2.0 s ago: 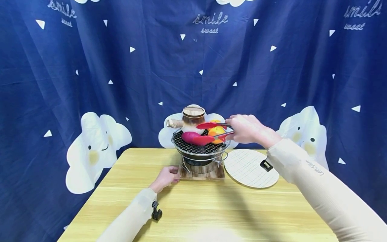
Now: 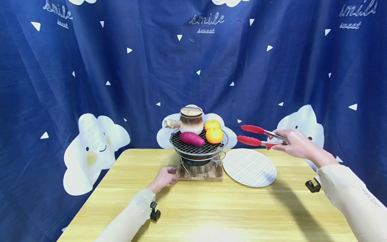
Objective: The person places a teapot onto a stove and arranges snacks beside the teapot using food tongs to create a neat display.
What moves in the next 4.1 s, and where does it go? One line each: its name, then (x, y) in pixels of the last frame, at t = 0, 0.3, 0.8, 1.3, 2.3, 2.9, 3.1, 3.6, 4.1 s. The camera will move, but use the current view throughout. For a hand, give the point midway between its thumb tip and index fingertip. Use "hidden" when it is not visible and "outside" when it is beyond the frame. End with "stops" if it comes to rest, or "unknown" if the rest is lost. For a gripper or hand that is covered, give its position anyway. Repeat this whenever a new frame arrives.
red-tipped metal food tongs: (265, 138) (269, 141) (274, 147) (278, 156) (282, 166) (279, 168) stops
right hand: (272, 143) (276, 145) (281, 153) (285, 161) (288, 172) (286, 174) stops

